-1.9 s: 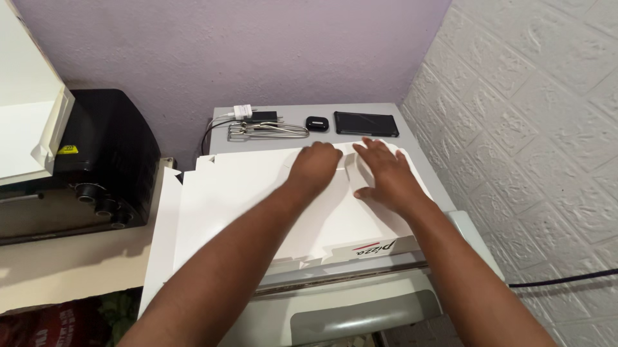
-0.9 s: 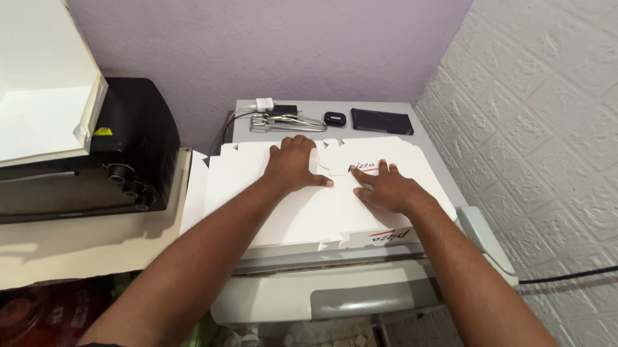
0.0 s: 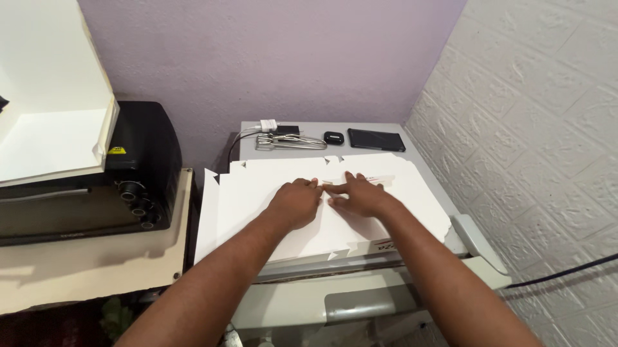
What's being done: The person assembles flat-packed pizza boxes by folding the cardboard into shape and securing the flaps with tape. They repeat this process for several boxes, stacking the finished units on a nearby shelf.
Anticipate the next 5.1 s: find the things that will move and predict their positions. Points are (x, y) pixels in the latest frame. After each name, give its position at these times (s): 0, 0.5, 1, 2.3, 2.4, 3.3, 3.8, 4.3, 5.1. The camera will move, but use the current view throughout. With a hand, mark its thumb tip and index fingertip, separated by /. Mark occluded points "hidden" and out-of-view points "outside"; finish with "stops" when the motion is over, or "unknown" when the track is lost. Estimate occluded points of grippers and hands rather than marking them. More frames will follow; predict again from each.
white printed pizza box: (328, 220) (320, 210) (339, 216) (336, 218) (333, 218) (310, 213) (309, 200) (314, 206) (332, 209)
left hand: (318, 199)/(319, 187) (285, 169)/(273, 152) (279, 180)/(282, 167) (249, 178)/(247, 164) (245, 180)/(246, 168) (212, 211)/(223, 177) (219, 250)/(224, 235) (229, 245)/(223, 234) (327, 236)/(325, 236)
right hand: (331, 202)/(326, 182) (367, 164)/(371, 157) (320, 181)/(319, 155) (310, 203)/(289, 180) (309, 201)/(288, 180) (272, 262)/(274, 237) (277, 239)/(279, 234) (270, 243)/(275, 238) (354, 246)/(357, 239)

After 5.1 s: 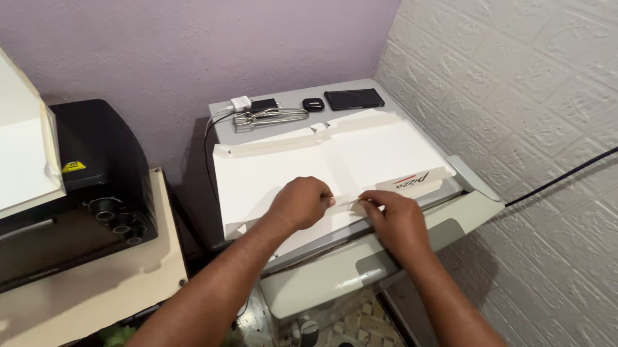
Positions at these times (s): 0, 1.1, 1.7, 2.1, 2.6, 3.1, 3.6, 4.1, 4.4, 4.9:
white printed pizza box: (330, 173) (333, 159) (332, 153) (326, 159) (325, 149) (273, 146) (46, 135) outside outside outside
left hand: (333, 201)/(329, 202) (309, 156)/(304, 140) (275, 156)/(278, 156) (280, 143)/(278, 148) (201, 186)/(173, 185) (138, 243)/(162, 230) (13, 293)/(50, 293) outside outside outside
right hand: (363, 205)/(363, 197) (355, 186)/(355, 178) (303, 126)/(301, 126) (287, 134)/(288, 134) (365, 168)/(397, 130) (336, 166)/(354, 135) (144, 84)/(156, 78) outside outside outside

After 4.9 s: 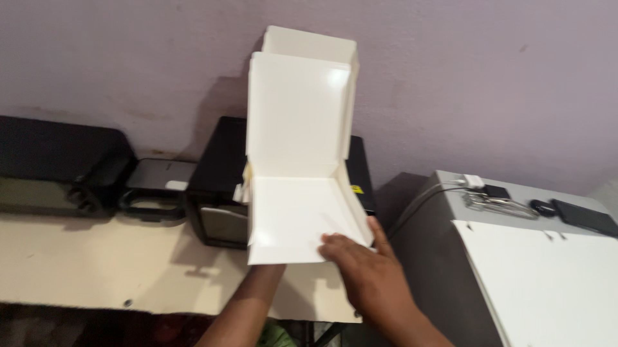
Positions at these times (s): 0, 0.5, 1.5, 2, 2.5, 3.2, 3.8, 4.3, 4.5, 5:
white printed pizza box: (295, 175) (302, 145) (282, 161) outside outside hidden hidden hidden hidden hidden
stack of folded white pizza boxes: (309, 45) (299, 147) (281, 162) outside hidden hidden hidden hidden hidden hidden
left hand: (275, 200)/(284, 194) (296, 219)/(304, 230) (169, 250)/(178, 244) outside outside unknown
right hand: (341, 257)/(326, 248) (332, 215)/(312, 203) (328, 223)/(316, 230) (209, 276)/(195, 283) outside unknown

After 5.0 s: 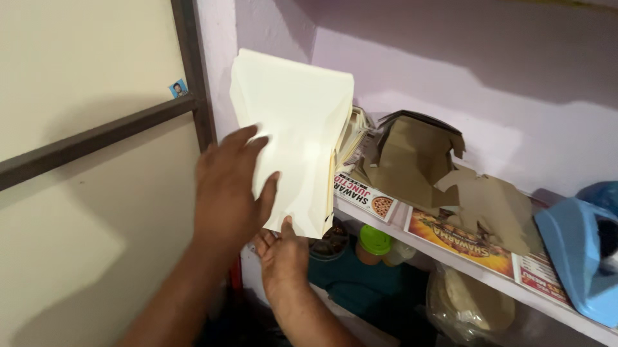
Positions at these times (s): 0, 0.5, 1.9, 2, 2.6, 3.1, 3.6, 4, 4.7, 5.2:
white printed pizza box: (295, 149) (298, 145) (348, 124) (344, 121) (354, 122) (375, 129) (359, 134) (352, 132) (370, 132) (464, 122)
stack of folded white pizza boxes: (295, 149) (298, 145) (348, 124) (344, 121) (354, 122) (375, 129) (359, 134) (352, 132) (370, 132) (464, 122)
stack of brown clamshell boxes: (413, 161) (413, 161) (413, 161) (413, 161) (413, 161) (413, 161) (413, 161) (418, 167) (428, 169) (429, 165)
left hand: (272, 177)/(261, 141) (250, 200)/(256, 197) (289, 149)/(298, 165) (291, 148)/(301, 162) (305, 149)/(281, 153) (350, 173)/(342, 167) (348, 185)/(341, 176) (349, 189)/(340, 172) (357, 192)/(344, 169) (449, 188)/(435, 175)
right hand: (287, 219)/(283, 210) (275, 222)/(274, 211) (407, 198)/(408, 200) (405, 199)/(407, 200) (403, 200)/(405, 202) (405, 207)/(408, 209) (404, 215)/(407, 218) (411, 205)/(414, 219) (418, 206)/(423, 220) (403, 216)/(407, 222)

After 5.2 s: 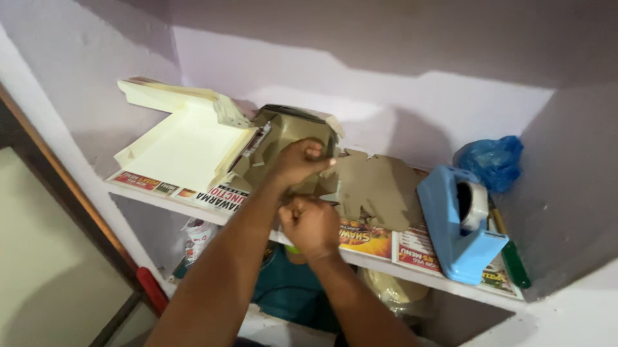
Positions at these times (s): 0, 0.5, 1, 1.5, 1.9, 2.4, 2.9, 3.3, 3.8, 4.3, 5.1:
stack of brown clamshell boxes: (288, 149) (269, 149) (272, 149) (294, 154) (299, 147) stops
blue tape dispenser: (459, 224) (459, 224) (459, 224) (459, 224) (459, 224) (468, 208) (475, 199) (409, 159) (382, 167) stops
blue plastic bag: (490, 163) (490, 163) (490, 163) (490, 163) (490, 163) (490, 163) (490, 163) (490, 163) (490, 163) (475, 158) (432, 149)
left hand: (334, 163)/(323, 152) (305, 166)/(295, 159) (307, 166)/(297, 162) (326, 167)/(320, 165) (293, 184)/(291, 180) (379, 217)/(376, 203) (376, 221)/(372, 211) (364, 206)/(362, 191) (355, 204)/(357, 190) (354, 207)/(356, 195) (356, 194)/(351, 183)
right hand: (285, 205)/(291, 209) (260, 203)/(268, 211) (262, 203)/(270, 213) (293, 193)/(298, 207) (347, 183)/(343, 186) (468, 236)/(487, 224) (477, 219)/(483, 213) (400, 176)/(413, 168) (411, 213)/(436, 193) (458, 171)/(487, 143) (450, 160)/(475, 137)

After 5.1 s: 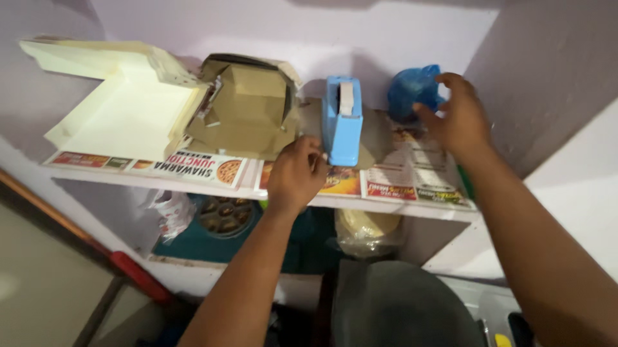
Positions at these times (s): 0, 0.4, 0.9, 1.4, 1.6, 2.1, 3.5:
translucent squeeze bottle: hidden (300, 206) (300, 206) (300, 206) (300, 206) (288, 176) hidden
left hand: (323, 156)/(317, 145) (321, 148)/(318, 153) outside outside outside outside outside
right hand: (417, 107)/(441, 77) (421, 279)/(408, 242) (354, 326)/(310, 342) (269, 323)/(266, 321) (284, 277)/(287, 268) (286, 181)/(310, 160) (247, 327)/(251, 307)

